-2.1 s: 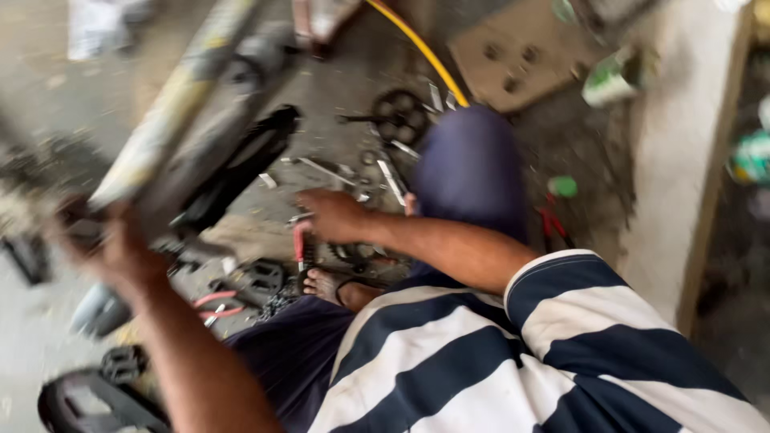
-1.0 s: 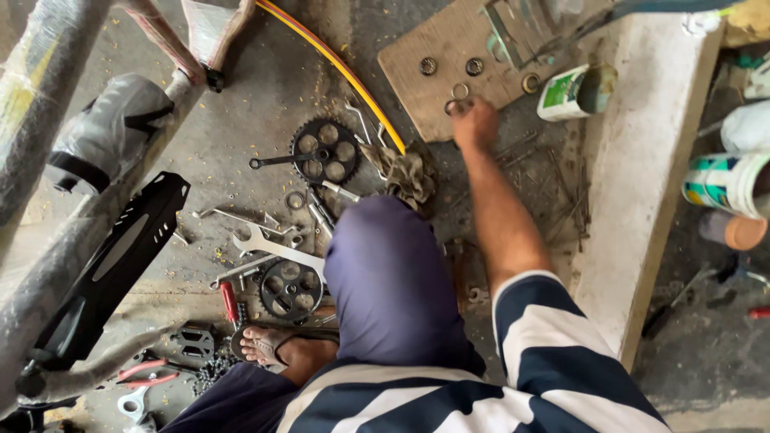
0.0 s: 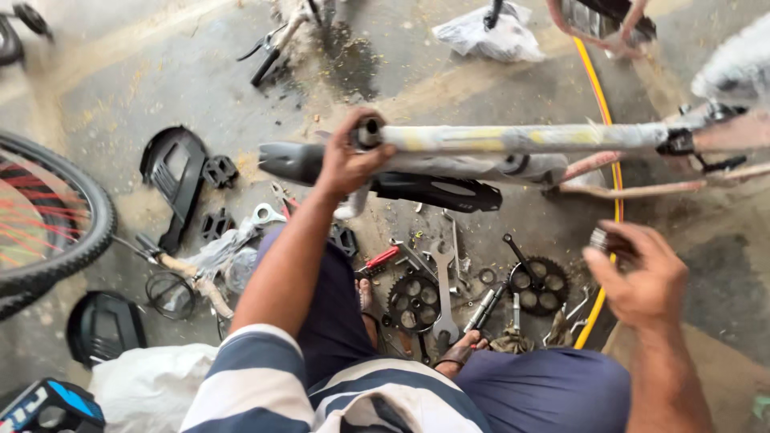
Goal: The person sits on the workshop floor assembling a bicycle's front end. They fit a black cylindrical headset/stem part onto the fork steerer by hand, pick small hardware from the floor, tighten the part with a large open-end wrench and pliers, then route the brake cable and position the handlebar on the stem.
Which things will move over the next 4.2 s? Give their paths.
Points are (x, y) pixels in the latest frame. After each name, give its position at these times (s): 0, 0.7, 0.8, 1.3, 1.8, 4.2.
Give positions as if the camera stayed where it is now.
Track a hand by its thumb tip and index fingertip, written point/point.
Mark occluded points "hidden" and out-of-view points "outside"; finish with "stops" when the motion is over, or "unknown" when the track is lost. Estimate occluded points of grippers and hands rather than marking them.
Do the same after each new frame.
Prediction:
plastic-wrapped bicycle frame with fork: (523, 138) (468, 122) (468, 121) (471, 121) (438, 131) (454, 133)
silver headset ring: (599, 238) (346, 113) (347, 114) (351, 125) hidden hidden
black threaded headset cup: outside outside outside outside hidden (586, 310)
left hand: (390, 150)/(380, 125) (372, 144)/(362, 105) (373, 143)/(362, 105) (376, 142)/(366, 107) (352, 150)/(346, 117) (336, 145)/(327, 115)
right hand: (591, 249)/(607, 228) (346, 128)/(357, 72) (347, 131)/(360, 75) (375, 146)/(371, 125) (387, 199)/(395, 182) (616, 334)/(609, 317)

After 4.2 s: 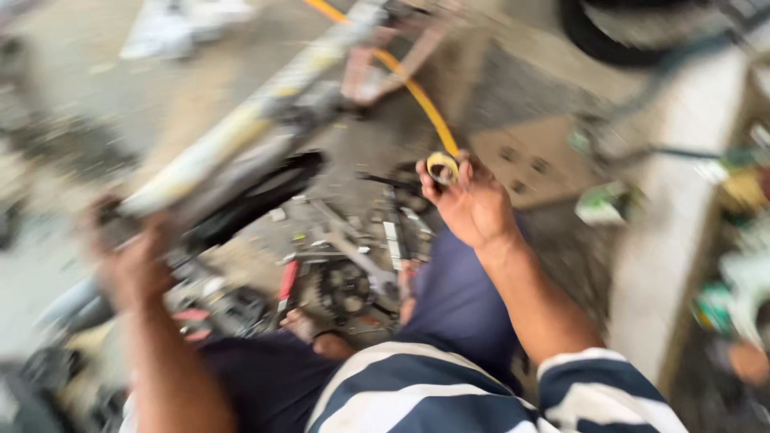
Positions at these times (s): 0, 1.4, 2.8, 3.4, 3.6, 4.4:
plastic-wrapped bicycle frame with fork: (247, 120) (211, 105) (222, 115) (217, 128) (212, 133) (210, 148)
black threaded headset cup: (443, 168) outside outside outside outside outside
left hand: (152, 219)/(113, 201) (148, 199)/(104, 176) (156, 211)/(101, 188) (148, 224)/(95, 196) (146, 227)/(94, 203) (143, 236)/(97, 213)
right hand: (470, 167)/(457, 160) (101, 210)/(114, 159) (111, 242)/(79, 189) (114, 242)/(72, 201) (105, 248)/(52, 215) (60, 273)/(18, 230)

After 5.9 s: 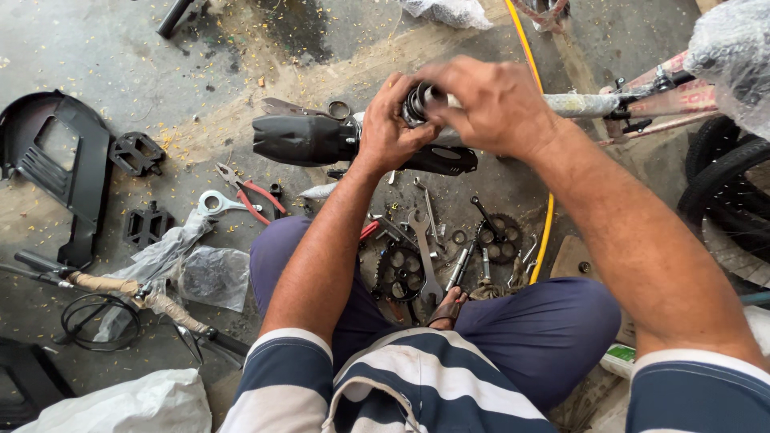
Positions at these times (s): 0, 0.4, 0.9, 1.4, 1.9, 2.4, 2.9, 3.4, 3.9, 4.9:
plastic-wrapped bicycle frame with fork: (553, 106) (561, 102) (562, 99) (559, 97) (548, 95) (547, 95) (544, 97) (540, 97) (541, 97) (554, 106)
right hand: (431, 98)/(425, 66) (428, 101)/(430, 54) (433, 105)/(432, 57) (423, 104)/(431, 58) (414, 110)/(443, 79) (416, 108)/(452, 77) (419, 104)/(455, 77) (407, 104)/(452, 84) (410, 117)/(424, 81) (410, 108)/(428, 83)

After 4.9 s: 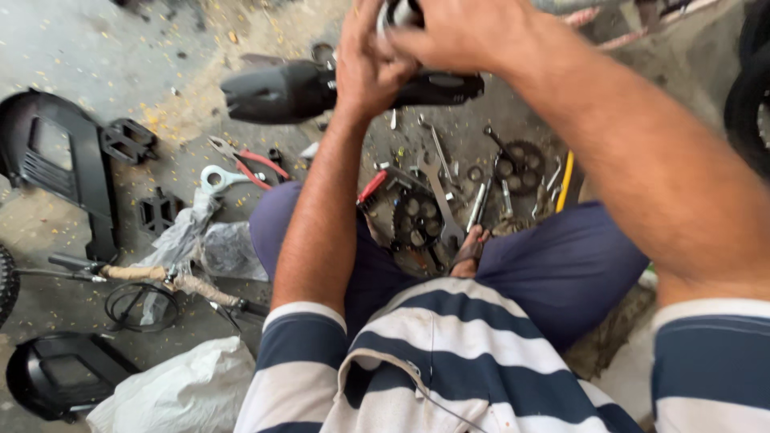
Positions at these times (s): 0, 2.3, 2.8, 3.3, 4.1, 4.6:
plastic-wrapped bicycle frame with fork: (559, 6) (376, 141) stops
dirty brown rag: hidden (602, 229) (624, 233) (469, 239) (454, 179) (461, 203)
left hand: (415, 52)/(392, 3) (360, 102)/(437, 108) unknown
right hand: (386, 42)/(403, 6) (594, 228)/(596, 222) (571, 187)/(568, 183) (509, 178)/(508, 159) (458, 208)/(468, 194) (455, 212)/(462, 193)

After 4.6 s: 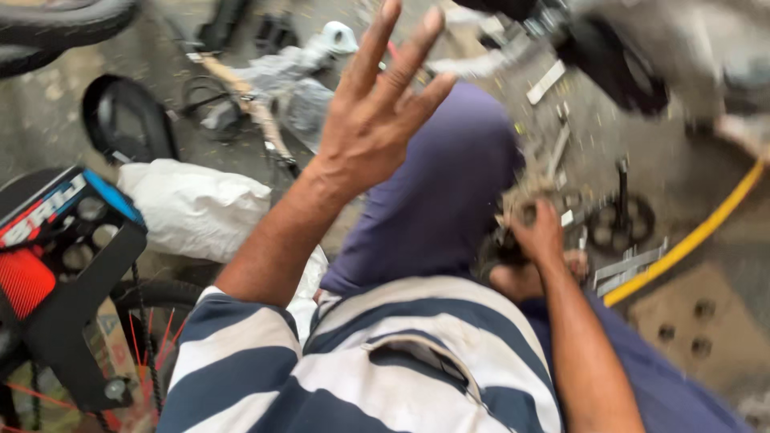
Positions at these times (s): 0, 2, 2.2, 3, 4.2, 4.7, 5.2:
plastic-wrapped bicycle frame with fork: (674, 42) (674, 42) (674, 42) (674, 42) (674, 42) outside outside
dirty brown rag: (520, 216) hidden hidden (500, 226) stops
red tongue-and-groove pliers: hidden (535, 415) (523, 399) outside (652, 156) outside outside
small jar with green lid: hidden (579, 415) (564, 411) (564, 411) hidden hidden hidden
left hand: (406, 94)/(437, 82) (369, 178)/(372, 169) (376, 179)/(376, 171) (469, 81)/(492, 50) (620, 152)/(645, 112) (538, 62)/outside (536, 39)/outside
right hand: (508, 219)/(528, 206) (577, 403)/(590, 414) (517, 385)/(528, 400) outside (581, 201)/(565, 215) (733, 69)/outside (711, 83)/(749, 64)

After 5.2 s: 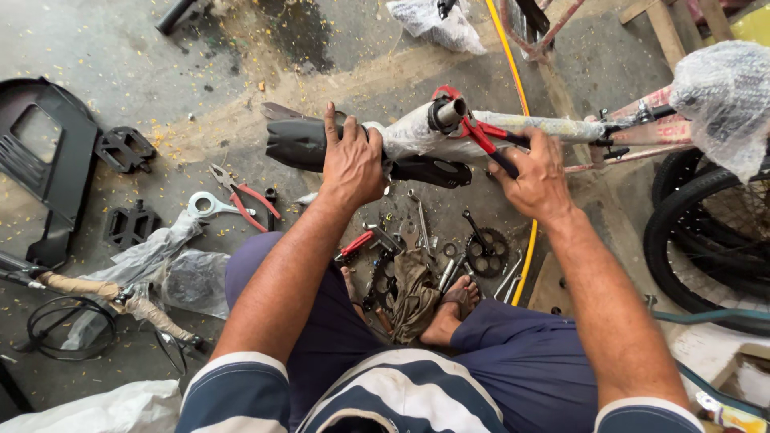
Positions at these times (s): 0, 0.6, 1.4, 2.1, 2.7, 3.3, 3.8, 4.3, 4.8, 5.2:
plastic-wrapped bicycle frame with fork: (529, 126) (524, 130) (527, 131) (524, 127) (528, 131) (532, 129) (529, 127) (523, 124) (384, 159) (328, 156)
red tongue-and-groove pliers: (479, 132) (478, 152) (474, 159) (480, 141) (472, 158) (481, 148) (480, 131) (475, 148) (417, 251) (380, 278)
left hand: (380, 173)/(363, 132) (374, 166)/(365, 135) (378, 186)/(361, 126) (384, 192)/(364, 125) (385, 193)/(362, 126) (384, 196)/(363, 126) (386, 194)/(362, 126) (385, 193)/(366, 123) (383, 198)/(360, 123) (381, 181)/(345, 139)
right hand: (489, 171)/(500, 156) (482, 198)/(498, 183) (488, 207)/(512, 167) (499, 192)/(519, 140) (480, 212)/(505, 179) (497, 200)/(519, 169) (507, 169)/(521, 134) (481, 201)/(509, 161) (404, 286)/(418, 272) (381, 317)/(395, 297)

